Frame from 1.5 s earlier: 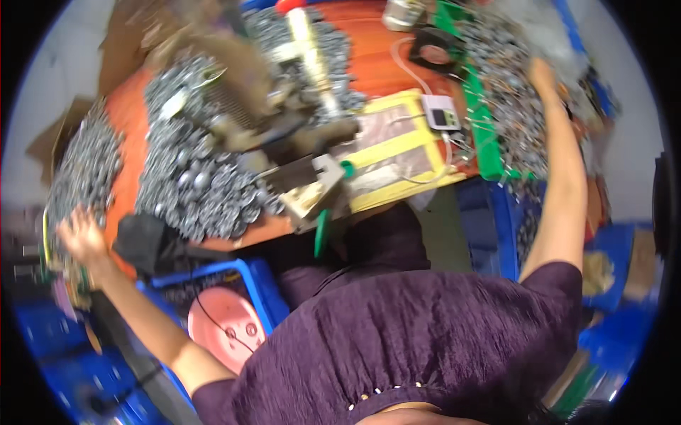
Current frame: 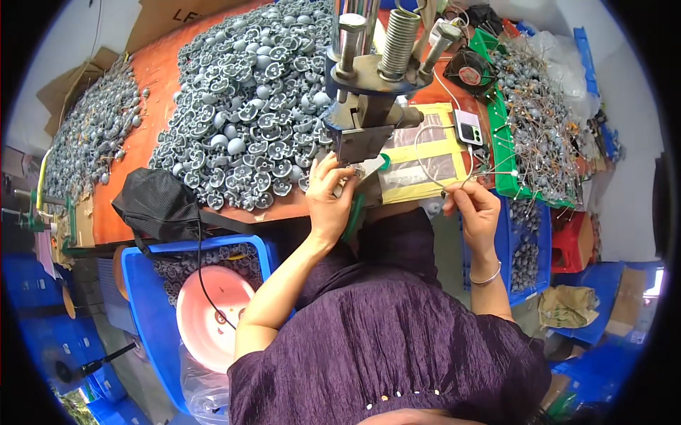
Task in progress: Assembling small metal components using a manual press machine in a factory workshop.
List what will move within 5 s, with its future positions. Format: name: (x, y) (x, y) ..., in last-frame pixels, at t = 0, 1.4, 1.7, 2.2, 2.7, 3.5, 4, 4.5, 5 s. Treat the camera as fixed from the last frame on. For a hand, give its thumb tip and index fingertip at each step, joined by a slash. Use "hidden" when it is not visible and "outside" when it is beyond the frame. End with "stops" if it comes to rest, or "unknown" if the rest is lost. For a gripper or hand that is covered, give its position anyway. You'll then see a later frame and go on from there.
wire with grey ball: (468, 181) hidden hidden hidden (375, 212) (370, 196) (353, 190) (346, 180) (347, 181)
small grey plastic insert: hidden hidden hidden hidden (341, 199) (369, 190) (354, 186) (343, 175) (345, 169)
left hand: (356, 179)/(351, 172) (406, 99)/(409, 88) (360, 112)/(358, 105) (308, 210)/(309, 183) (340, 206)/(331, 189) (357, 216)/(362, 200) (323, 198)/(322, 173) (340, 183)/(337, 170) (337, 181)/(338, 172)
right hand: (459, 191)/(450, 189) (426, 211)/(419, 223) (409, 213)/(400, 212) (337, 226)/(328, 231) (375, 216)/(383, 220) (369, 196)/(367, 207) (363, 186)/(365, 183) (352, 186)/(358, 175) (401, 123)/(398, 128)

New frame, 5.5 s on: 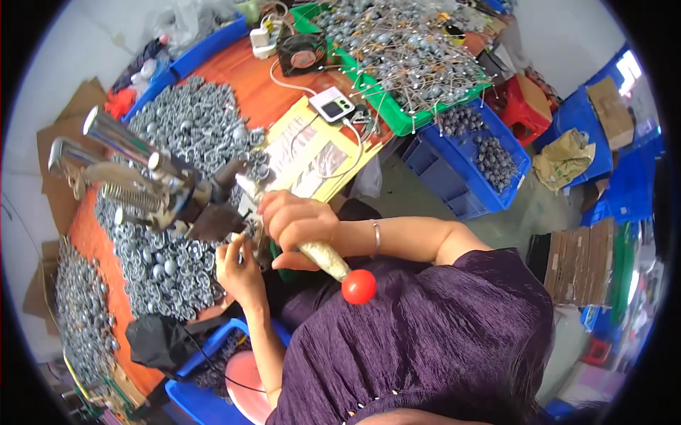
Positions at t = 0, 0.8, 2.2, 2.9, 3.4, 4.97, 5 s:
press lever with red knob: (318, 252) (201, 115) hidden hidden hidden hidden hidden
wire with grey ball: hidden (436, 36) (318, 243) (313, 248) (293, 244) (266, 258) (266, 257)
small grey plastic insert: hidden hidden hidden hidden (151, 207) (268, 248) (267, 247)
left hand: (247, 245)/(241, 239) (94, 349)/(89, 341) (261, 237)/(253, 230) (224, 239)/(212, 229) (159, 218)/(157, 210) (268, 264)/(249, 255) (269, 263)/(253, 254)
right hand: (269, 267)/(269, 235) (434, 32)/(438, 32) (312, 220)/(313, 229) (310, 233)/(313, 246) (301, 249)/(291, 250) (268, 252)/(268, 248) (267, 252)/(266, 247)

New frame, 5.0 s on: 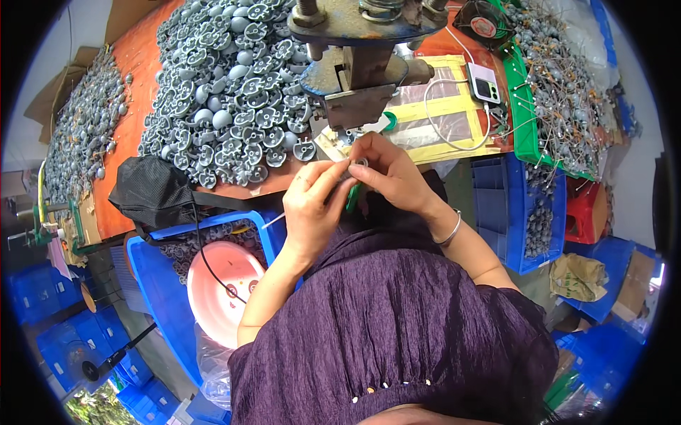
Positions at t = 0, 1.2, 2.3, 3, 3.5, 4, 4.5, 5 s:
press lever with red knob: hidden (424, 177) outside stops
wire with grey ball: (351, 172) (341, 142) (210, 125) hidden hidden hidden hidden hidden
wire with grey ball: hidden hidden (564, 90) (603, 95) (573, 114) (471, 169) (441, 192) (391, 187)
grey plastic half shell: (351, 135) (352, 133) (217, 120) hidden hidden hidden hidden hidden
small grey plastic insert: (360, 164) (345, 132) (213, 120) hidden hidden hidden hidden hidden
grey plastic half shell: hidden hidden hidden (248, 140) (340, 138) (350, 138) stops
left hand: (349, 180)/(341, 160) (335, 145)/(333, 135) (167, 151)/(186, 141) (266, 141)/(248, 128) (333, 149)/(337, 135) (306, 129)/(315, 112) (298, 18)/(301, 18) (221, 59)/(227, 45)
right hand: (356, 167)/(356, 162) (419, 139)/(452, 97) (565, 92)/(566, 92) unknown

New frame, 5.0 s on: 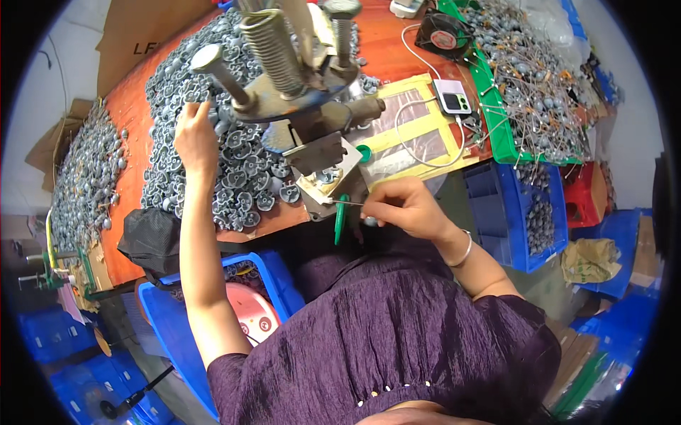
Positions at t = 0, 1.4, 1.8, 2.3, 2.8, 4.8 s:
press lever with red knob: (322, 32) (322, 32) (322, 32) (338, 47) (355, 64) (329, 37)
wire with grey ball: (368, 216) (343, 211) (332, 211) (322, 187) (332, 179) hidden
small grey plastic insert: (204, 101) (340, 205) (335, 209) (319, 180) (327, 171) hidden
pile of grey plastic shells: (218, 138) (218, 138) (218, 138) (218, 138) (218, 138) (212, 122)
left hand: (204, 117)/(208, 103) (332, 225)/(334, 212) (305, 216)/(286, 197) (318, 189)/(309, 175) (321, 188)/(321, 175) (296, 176)/(251, 150)
right hand: (368, 212)/(364, 213) (345, 207)/(343, 217) (343, 207)/(342, 201) (334, 190)/(340, 187) (357, 42)/(339, 48) (289, 35)/(260, 46)

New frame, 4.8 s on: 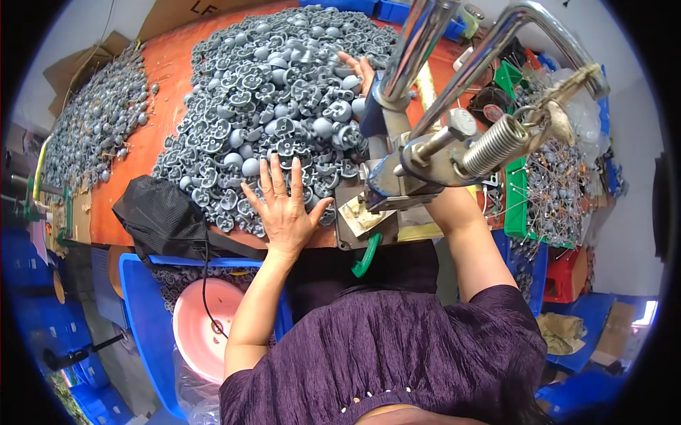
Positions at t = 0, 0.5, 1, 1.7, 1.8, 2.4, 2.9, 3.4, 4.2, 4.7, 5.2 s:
wire with grey ball: hidden hidden hidden (545, 147) (545, 148) (548, 147) (559, 161) (600, 187) (375, 235) (367, 249) (386, 271)
pile of grey plastic shells: (271, 117) (262, 122) (284, 114) (275, 152) stops
grey plastic half shell: hidden hidden hidden (279, 178) (286, 180) (349, 199) (348, 200) (364, 207) stops
small grey plastic insert: hidden hidden hidden hidden hidden hidden hidden hidden (333, 219) (346, 235) (375, 240)
left hand: (331, 198)/(298, 159) (330, 197)/(299, 158) (327, 190)/(309, 159) (272, 182)/(270, 164) (279, 187)/(274, 164) (359, 204)/(347, 196) (354, 207)/(349, 188) (336, 199)/(327, 180) (326, 230)/(324, 212) (337, 237)/(338, 217) (343, 250)/(343, 235)
right hand: (366, 58)/(334, 57) (311, 71)/(273, 82) (347, 61)/(324, 68) (552, 145)/(553, 142) (546, 153)/(545, 149) (610, 139)/(612, 144) (602, 132)/(598, 133) (632, 175)/(630, 158) (382, 243)/(387, 248) (377, 259)/(384, 262) (384, 234)/(380, 236)

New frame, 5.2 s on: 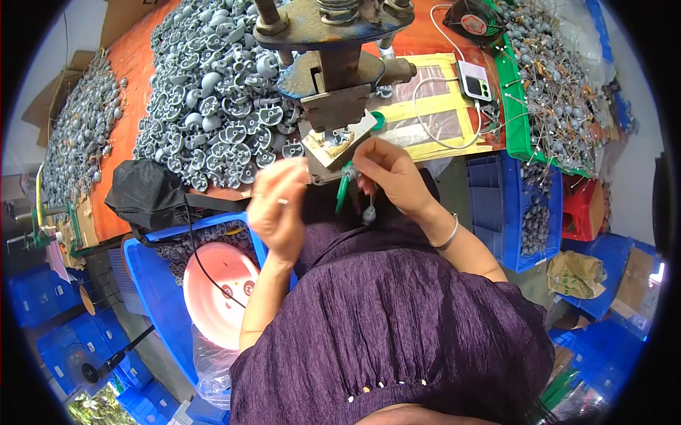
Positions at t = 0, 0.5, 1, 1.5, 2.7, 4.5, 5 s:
press lever with red knob: hidden hidden hidden (416, 209) (369, 1) (369, 1) hidden
wire with grey ball: (367, 204) (332, 153) (343, 146) (331, 146) hidden hidden hidden
wire with grey ball: hidden hidden hidden hidden (577, 61) hidden (360, 185)
small grey plastic insert: (350, 170) (329, 147) (338, 134) (330, 136) hidden hidden hidden
left hand: (308, 184)/(305, 167) (329, 164)/(320, 150) (328, 149)/(328, 136) (322, 147)/(319, 140) (226, 140)/(220, 127) (272, 109)/(257, 90) (250, 120)/(254, 106)
right hand: (358, 162)/(356, 164) (345, 152)/(351, 146) (381, 102)/(378, 101) (388, 204)/(416, 200) (577, 38)/(573, 34) unknown

